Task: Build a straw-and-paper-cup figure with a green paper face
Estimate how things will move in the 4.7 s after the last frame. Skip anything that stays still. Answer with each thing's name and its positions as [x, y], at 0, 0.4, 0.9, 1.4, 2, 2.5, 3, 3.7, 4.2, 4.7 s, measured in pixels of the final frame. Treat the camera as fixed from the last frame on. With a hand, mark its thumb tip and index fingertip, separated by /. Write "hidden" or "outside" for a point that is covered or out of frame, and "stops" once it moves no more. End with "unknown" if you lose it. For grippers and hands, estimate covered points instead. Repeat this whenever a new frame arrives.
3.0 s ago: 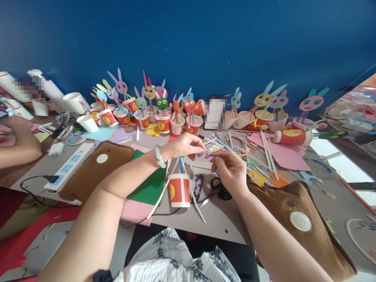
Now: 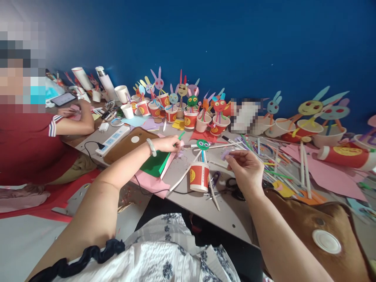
red paper cup figure with straw limbs and green face: [199, 174] [199, 174] [199, 174] [199, 174] [199, 174] [199, 174] [199, 174] [203, 173] stops
small lilac paper piece: [225, 155] [224, 156] [220, 159] [221, 158] [221, 157] [221, 157] [223, 157] [221, 158] stops
left hand: [178, 151]/[176, 151] [185, 151]/[182, 152] [196, 144]/[194, 147] [221, 163]/[216, 161] [221, 159]/[215, 160] [221, 155]/[218, 156] [215, 156]/[214, 155] [207, 152]/[208, 154] [214, 153]/[212, 156] [195, 153]/[196, 154]
right hand: [225, 155]/[230, 154] [222, 156]/[227, 155] [219, 157]/[225, 157] [219, 158]/[225, 157] [221, 158]/[224, 154] [225, 156]/[230, 156] [228, 154]/[235, 148] [224, 158]/[225, 160] [219, 160]/[218, 161] [218, 158]/[220, 161]

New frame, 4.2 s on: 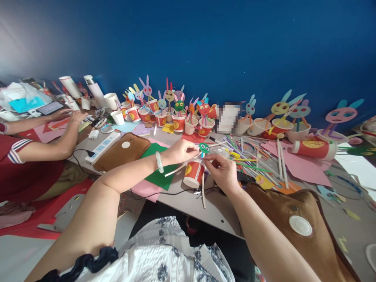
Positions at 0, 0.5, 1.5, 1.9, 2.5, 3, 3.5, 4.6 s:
small lilac paper piece: [204, 160] [205, 158] [206, 158] [206, 156] [207, 156] [210, 156] [215, 154] [218, 151]
left hand: [200, 152]/[198, 156] [184, 154]/[185, 155] [179, 158]/[177, 159] [178, 159]/[184, 157] [180, 158]/[181, 160] [185, 150]/[188, 151] [208, 145]/[214, 151] [216, 153]/[215, 152]
right hand: [205, 159]/[204, 160] [203, 157]/[206, 160] [206, 156]/[208, 159] [206, 155]/[209, 158] [206, 155]/[209, 158] [208, 155]/[211, 157] [216, 151]/[220, 156] [219, 150]/[223, 153]

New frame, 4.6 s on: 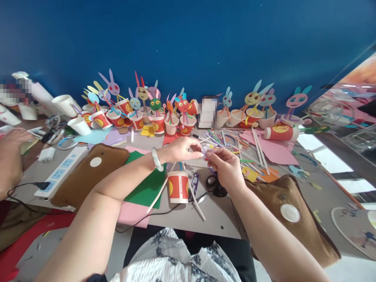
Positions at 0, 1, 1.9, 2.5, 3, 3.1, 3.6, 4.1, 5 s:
left hand: [203, 155]/[202, 153] [202, 152]/[199, 158] [205, 154]/[200, 159] [202, 152]/[198, 157] [205, 143]/[199, 154] [206, 146]/[201, 154] [199, 148]/[195, 153] [203, 150]/[199, 155] [207, 152]/[202, 157]
right hand: [206, 151]/[210, 154] [206, 153]/[205, 152] [205, 153]/[206, 152] [202, 153]/[203, 160] [203, 153]/[206, 161] [204, 153]/[206, 161] [206, 150]/[205, 157] [203, 153]/[207, 160] [202, 154]/[207, 160]

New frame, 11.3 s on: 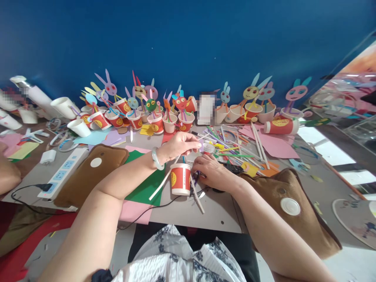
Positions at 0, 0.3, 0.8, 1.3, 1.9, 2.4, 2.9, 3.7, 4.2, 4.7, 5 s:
red paper cup figure with straw limbs and green face: [181, 176] [184, 172] [191, 174] stops
purple thread snips: [195, 178] [198, 173] [220, 140] [229, 130] [217, 144] [210, 152] [209, 154] [208, 151] stops
right hand: [200, 175]/[193, 175] [205, 172]/[199, 172] [229, 146]/[231, 145] [225, 139]/[225, 136] [210, 150]/[208, 151] [214, 146]/[210, 161] [212, 146]/[212, 163] stops

